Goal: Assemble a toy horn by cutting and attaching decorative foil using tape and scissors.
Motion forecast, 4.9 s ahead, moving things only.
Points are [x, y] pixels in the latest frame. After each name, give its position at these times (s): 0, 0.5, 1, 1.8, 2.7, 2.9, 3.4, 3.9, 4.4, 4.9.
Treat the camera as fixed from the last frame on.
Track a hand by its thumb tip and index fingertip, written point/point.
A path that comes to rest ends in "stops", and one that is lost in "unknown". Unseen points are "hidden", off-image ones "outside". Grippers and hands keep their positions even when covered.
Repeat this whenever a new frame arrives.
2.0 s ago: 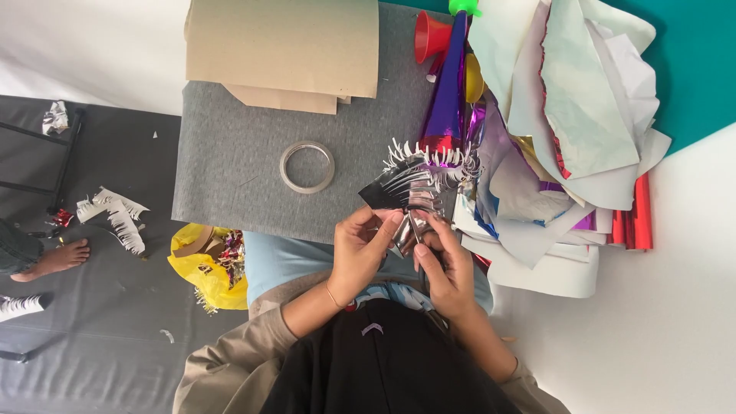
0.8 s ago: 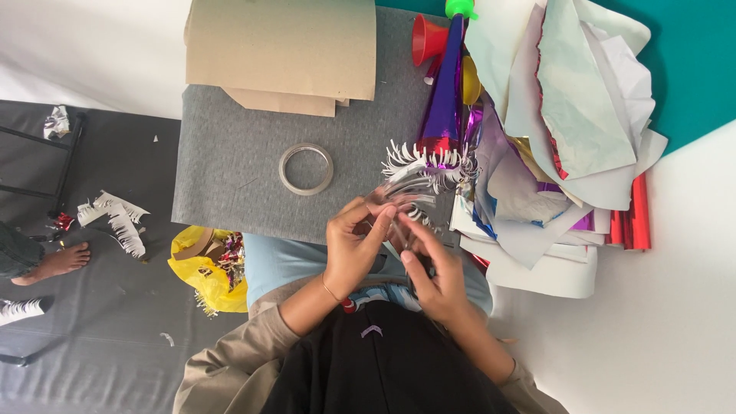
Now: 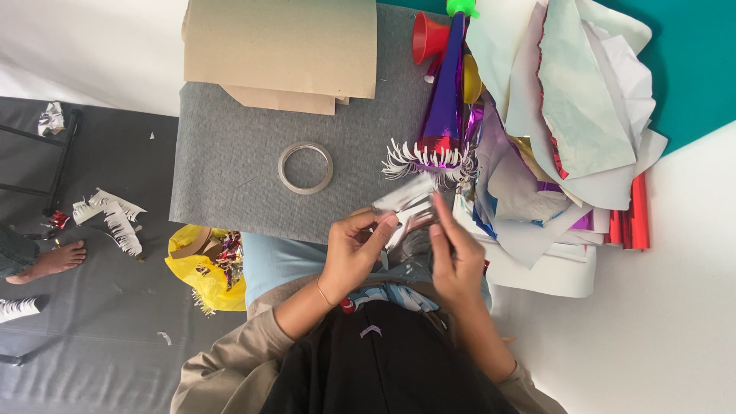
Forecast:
silver fringed foil strip: [408, 210] [404, 209] [406, 207] [406, 208] [413, 212] [410, 211] [416, 221] [414, 212] [413, 217] [412, 228]
small black-handled scissors: [443, 236] [406, 256] [416, 250] [420, 252] [411, 252] [414, 248] [448, 228] [416, 263] [421, 250] [458, 222]
left hand: [392, 222]/[395, 227] [388, 206]/[392, 209] [393, 210]/[396, 215] [406, 226]/[401, 216] [387, 213]/[392, 216] [389, 216]/[393, 216] [395, 222]/[398, 233] [393, 212]/[395, 206] [399, 220]/[400, 218] [392, 221]/[386, 227]
right hand: [436, 229]/[434, 197] [408, 260]/[406, 224] [415, 244]/[413, 207] [416, 237]/[411, 210] [409, 253]/[406, 219] [415, 248]/[413, 216] [445, 222]/[445, 191] [411, 270]/[404, 233] [419, 241]/[418, 207] [457, 225]/[459, 190]

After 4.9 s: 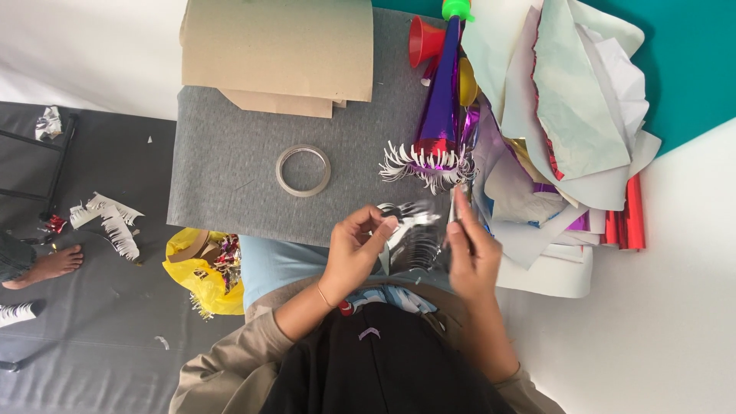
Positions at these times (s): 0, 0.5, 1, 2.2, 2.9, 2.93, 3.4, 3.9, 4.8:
silver fringed foil strip: [411, 230] [407, 227] [352, 137] [380, 297] [413, 292] [413, 291] [427, 271] [392, 232] [372, 207]
small black-handled scissors: [457, 223] [427, 255] [511, 231] [502, 200] [502, 200] [502, 200] [502, 200] [502, 200] [494, 198]
left hand: [391, 223]/[385, 229] [391, 216]/[386, 222] [319, 114]/[322, 136] [371, 265]/[371, 258] [411, 268]/[409, 268] [412, 268]/[411, 267] [394, 270]/[392, 260] [340, 228]/[342, 226] [361, 190]/[362, 216]
right hand: [456, 226]/[457, 192] [425, 251]/[432, 193] [520, 219]/[542, 184] [465, 263]/[446, 225] [413, 272]/[411, 270] [414, 271]/[412, 269] [487, 236]/[483, 234] [475, 212]/[477, 209] [487, 199]/[500, 194]

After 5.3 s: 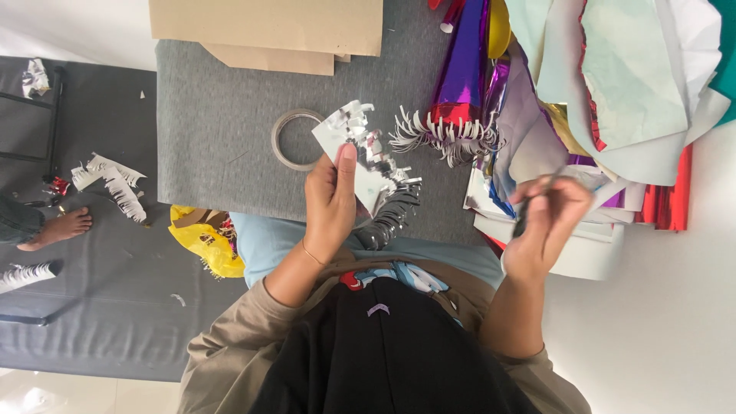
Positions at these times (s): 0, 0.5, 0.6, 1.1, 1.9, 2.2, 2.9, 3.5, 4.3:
silver fringed foil strip: [368, 173] [385, 166] [391, 164] [407, 168] [394, 184] [402, 200] [408, 197] [414, 220] [397, 217]
small black-handled scissors: [529, 205] [428, 211] [431, 209] hidden hidden hidden hidden hidden hidden
left hand: [345, 152]/[357, 183] [386, 155]/[380, 174] [389, 162]/[385, 181] [418, 164]/[419, 182] [395, 186]/[392, 195] [402, 198]/[404, 201] [398, 192]/[392, 207] [415, 222]/[413, 230] [368, 202]/[379, 229]
right hand: [545, 198]/[549, 184] [425, 212]/[416, 189] [422, 210]/[413, 190] [435, 202]/[426, 176] [419, 243]/[425, 177] [418, 231]/[413, 182] [416, 253]/[400, 226] [425, 237]/[413, 209] [458, 242]/[468, 193]

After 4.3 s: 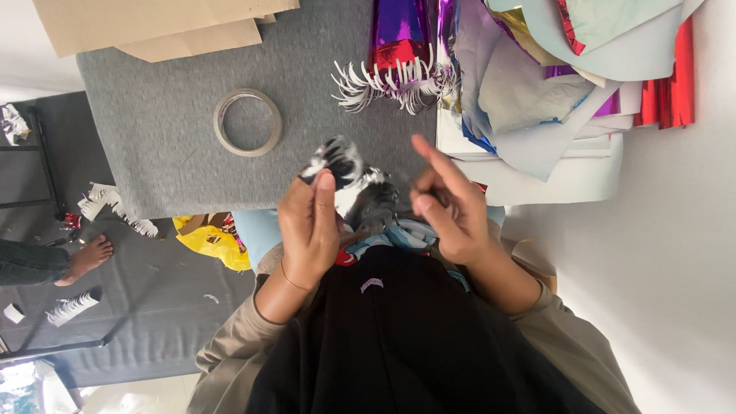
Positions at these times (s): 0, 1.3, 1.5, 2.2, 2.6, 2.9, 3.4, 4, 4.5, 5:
silver fringed foil strip: [354, 186] [298, 150] [306, 149] [310, 157] [332, 162] [339, 161] [316, 152] [304, 150] [324, 140] [327, 129]
small black-handled scissors: hidden [382, 209] [386, 207] [384, 210] [391, 208] [400, 222] [416, 247] [398, 217] [394, 210] [397, 200]
left hand: [318, 178]/[339, 202] [299, 166]/[304, 162] [305, 169]/[310, 161] [315, 178]/[319, 165] [359, 200]/[342, 210] [350, 188]/[345, 206] [294, 163]/[301, 162] [277, 149]/[289, 155] [223, 147]/[293, 133] [349, 180]/[353, 186]
right hand: [421, 199]/[420, 143] [393, 218]/[372, 177] [393, 209]/[372, 169] [393, 216]/[374, 167] [398, 210]/[383, 185] [406, 184]/[392, 155] [410, 231]/[394, 151] [396, 214]/[361, 171] [387, 190]/[362, 169] [395, 185]/[383, 161]

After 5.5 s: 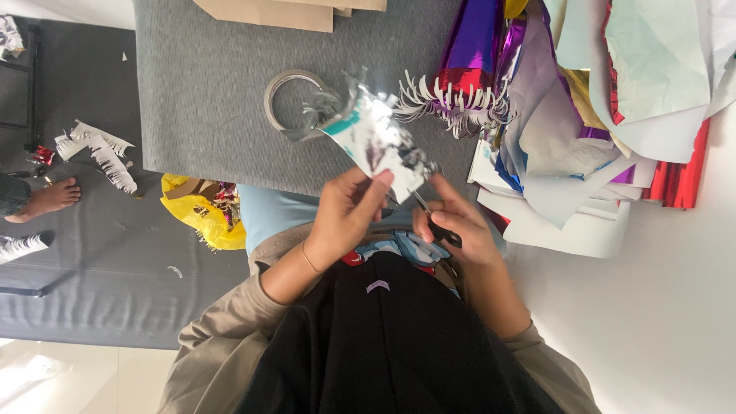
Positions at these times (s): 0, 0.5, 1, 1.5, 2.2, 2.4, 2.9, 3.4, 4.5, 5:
silver fringed foil strip: [370, 138] [365, 156] [369, 158] [366, 153] [371, 160] [368, 160] [379, 174] [382, 170] [391, 170] [394, 172]
small black-handled scissors: [435, 222] [474, 181] [456, 205] [438, 229] [460, 234] [440, 215] [443, 212] hidden [444, 220] [435, 219]
left hand: [385, 179]/[391, 194] [388, 188]/[386, 203] [406, 195]/[398, 213] [391, 185]/[397, 203] [401, 196]/[395, 190] [406, 200]/[396, 203] [416, 206]/[403, 205] [395, 188]/[397, 219] [403, 191]/[391, 207] [409, 198]/[397, 210]
right hand: [435, 218]/[422, 167] [472, 179]/[471, 143] [428, 201]/[417, 175] [441, 226]/[434, 165] [455, 240]/[431, 208] [438, 223]/[425, 178] [444, 213]/[430, 181] [443, 207]/[434, 177] [441, 212]/[436, 161] [436, 209]/[426, 177]

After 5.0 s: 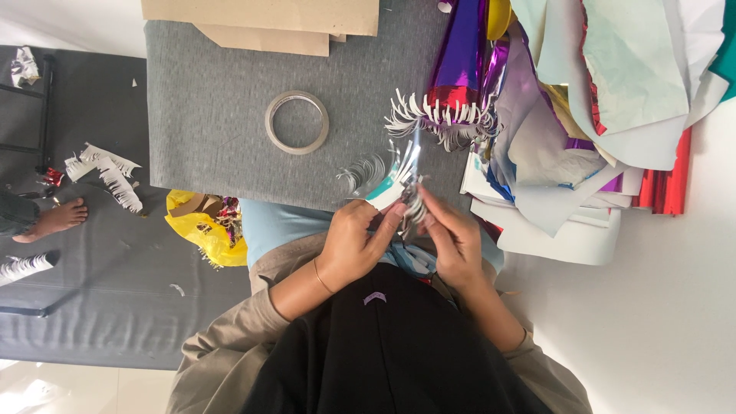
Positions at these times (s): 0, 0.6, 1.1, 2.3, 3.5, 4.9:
small black-handled scissors: [429, 227] [419, 226] hidden [433, 234] [421, 224] [437, 241]
left hand: [402, 208]/[393, 220] [392, 196]/[382, 202] [407, 220]/[390, 212] [413, 205]/[400, 219] [396, 199]/[396, 198] [410, 208]/[401, 210]
right hand: [429, 218]/[419, 188] [421, 232]/[409, 192] [425, 225]/[410, 200] [431, 218]/[412, 196] [430, 231]/[418, 190] [434, 227]/[425, 191]

